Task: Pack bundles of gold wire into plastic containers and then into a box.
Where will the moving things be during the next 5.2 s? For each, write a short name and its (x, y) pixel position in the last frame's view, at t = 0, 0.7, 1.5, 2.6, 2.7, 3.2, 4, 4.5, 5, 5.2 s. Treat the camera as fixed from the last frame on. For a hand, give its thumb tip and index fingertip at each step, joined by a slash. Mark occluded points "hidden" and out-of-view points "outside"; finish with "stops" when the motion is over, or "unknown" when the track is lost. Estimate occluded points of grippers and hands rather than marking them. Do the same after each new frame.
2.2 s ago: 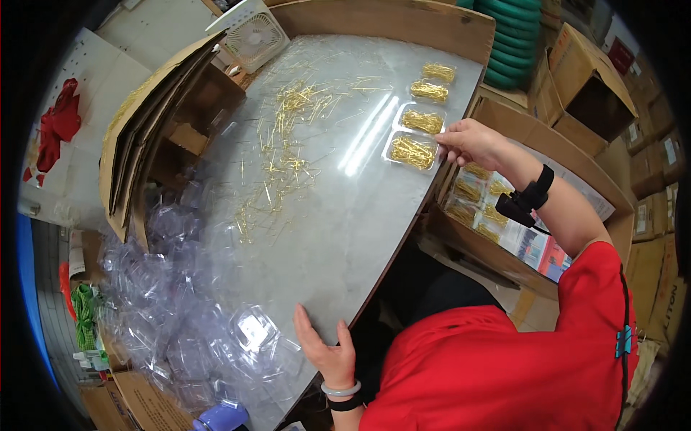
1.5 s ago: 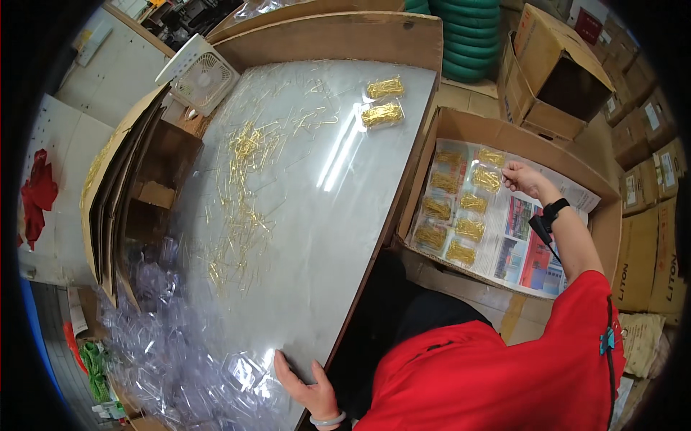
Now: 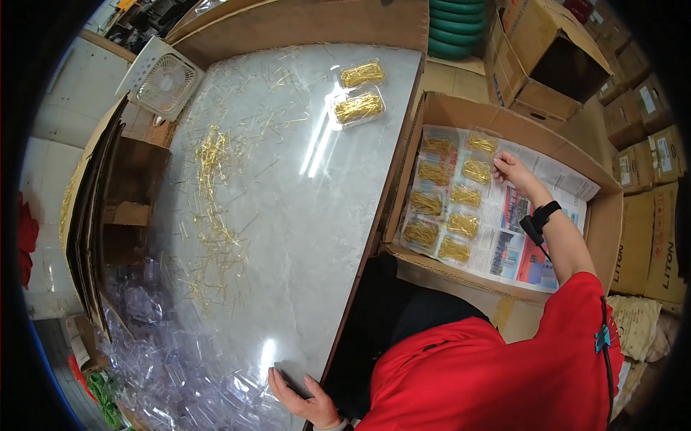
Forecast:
clear container of gold wire: (482, 144) (477, 148) (473, 149) (472, 148) stops
right hand: (493, 159)/(494, 164) (491, 161)/(493, 166) (488, 160)/(488, 166) (477, 223)/(477, 229) (478, 222)/(479, 227) (488, 181)/(487, 188) (492, 170)/(496, 165) (467, 159)/(474, 141) (464, 156)/(467, 140) (471, 152)/(469, 136)

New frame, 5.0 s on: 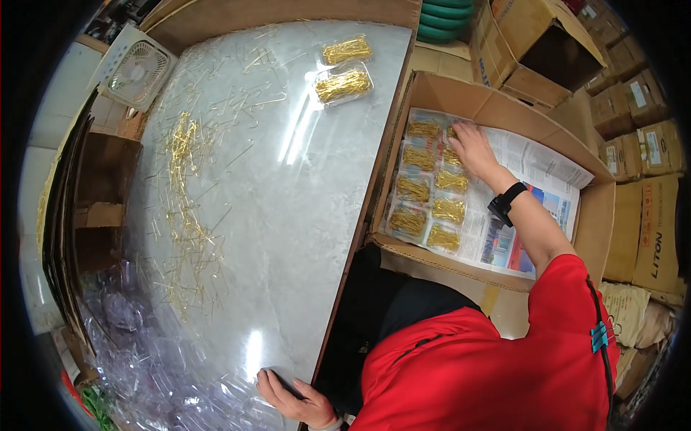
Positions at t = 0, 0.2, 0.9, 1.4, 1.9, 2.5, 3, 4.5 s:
clear container of gold wire: (455, 131) (456, 132) (460, 133) (467, 132) (484, 138) (464, 131) (459, 133) (503, 188)
right hand: (452, 140)/(454, 124) (459, 135)/(457, 120) (474, 130)/(476, 118) (482, 134)/(481, 135) (498, 144)/(494, 145) (480, 134)/(477, 135) stops

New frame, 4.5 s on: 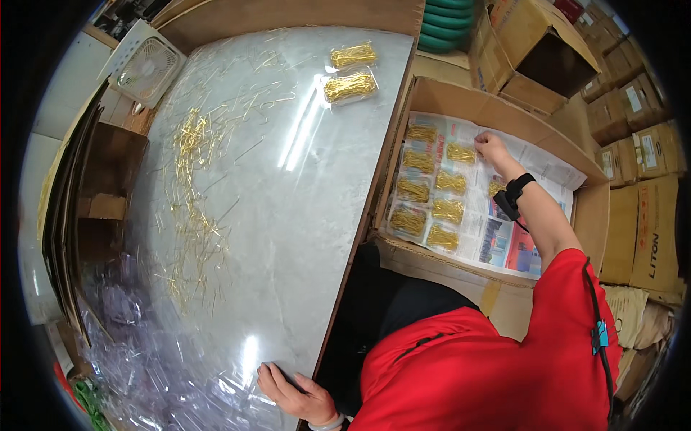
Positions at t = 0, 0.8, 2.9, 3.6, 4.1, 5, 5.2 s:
clear container of gold wire: (450, 182) (456, 175) (457, 166) (456, 166) stops
clear container of gold wire: (448, 210) (448, 210) (449, 196) stops
right hand: (473, 142)/(473, 140) (471, 164)/(473, 170) (467, 189)/(475, 193) (477, 169)/(480, 176) (474, 181)/(475, 187) (466, 214)/(472, 221) (461, 225)/(467, 231)

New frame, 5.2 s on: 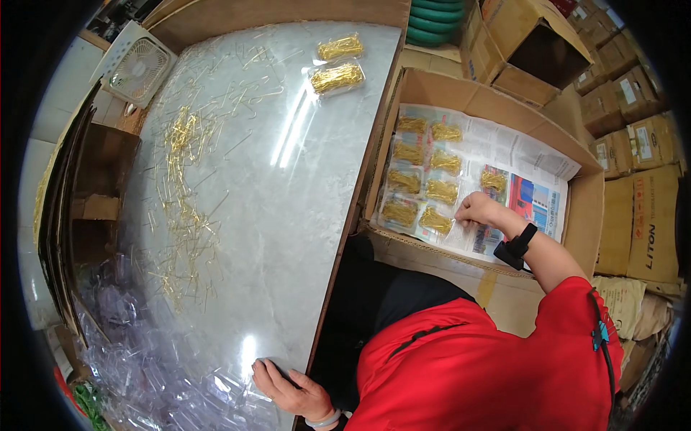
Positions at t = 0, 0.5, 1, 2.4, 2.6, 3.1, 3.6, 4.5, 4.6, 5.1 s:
clear container of gold wire: (492, 180) (492, 180) (492, 180) (479, 193) (473, 221) (459, 236) stops
clear container of gold wire: (336, 77) (336, 77) (336, 77) (336, 77) (336, 77) (336, 77) (340, 78) (445, 125) (475, 162) (463, 205)
clear container of gold wire: (339, 46) (339, 46) (339, 46) (339, 46) (339, 46) (339, 46) (342, 48) (445, 89) (476, 127) (468, 178)
right hand: (454, 216)/(460, 222) (447, 204)/(454, 216) (461, 171)/(459, 174) (497, 190)/(491, 184) (489, 213)/(482, 209) (470, 194)/(470, 193) (360, 53)/(371, 63) (463, 109)/(466, 118) (488, 144)/(491, 151) (476, 194)/(479, 201)

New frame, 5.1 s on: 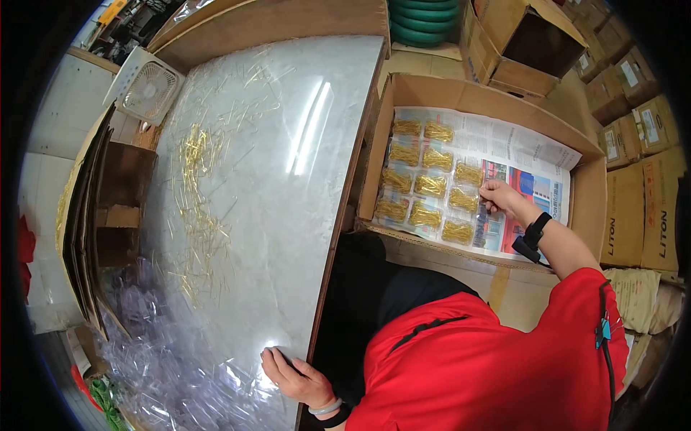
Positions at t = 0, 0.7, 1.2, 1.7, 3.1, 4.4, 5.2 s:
small bunch of gold wires: hidden hidden hidden (189, 281) (257, 325) (275, 322) (280, 326)
left hand: (292, 359)/(272, 350) (293, 359)/(272, 350) (303, 352)/(282, 343) (308, 374)/(293, 371) (304, 350)/(268, 343) (291, 338)/(262, 332) (293, 339)/(259, 338)
right hand: (478, 189)/(480, 196) (479, 192)/(483, 199) (432, 150)/(431, 147) (230, 294)/(204, 277) (282, 321)/(258, 321) (247, 286)/(249, 278) (242, 293)/(234, 294)

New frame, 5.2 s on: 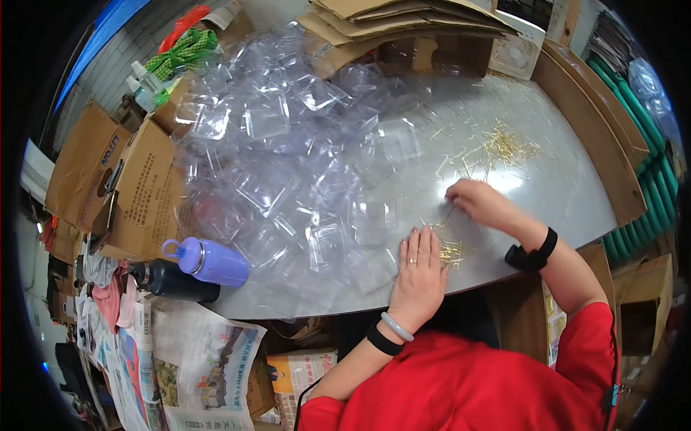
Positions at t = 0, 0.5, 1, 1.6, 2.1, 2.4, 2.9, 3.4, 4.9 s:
small bunch of gold wires: (450, 251) (450, 252) (454, 251) (442, 252) (454, 254) (454, 254) (440, 255) (451, 251) (432, 261)
left hand: (444, 267)/(432, 235) (440, 268)/(431, 237) (442, 269)/(434, 239) (441, 270)/(425, 236) (438, 273)/(444, 245) (433, 273)/(448, 250) (429, 269)/(431, 233) (435, 269)/(445, 237) (413, 271)/(418, 256)
right hand: (456, 204)/(449, 197) (451, 219)/(439, 211) (425, 223)/(407, 212) (452, 261)/(443, 229) (456, 276)/(456, 226) (457, 271)/(458, 235) (451, 279)/(443, 237) (467, 270)/(466, 239) (450, 266)/(447, 246)

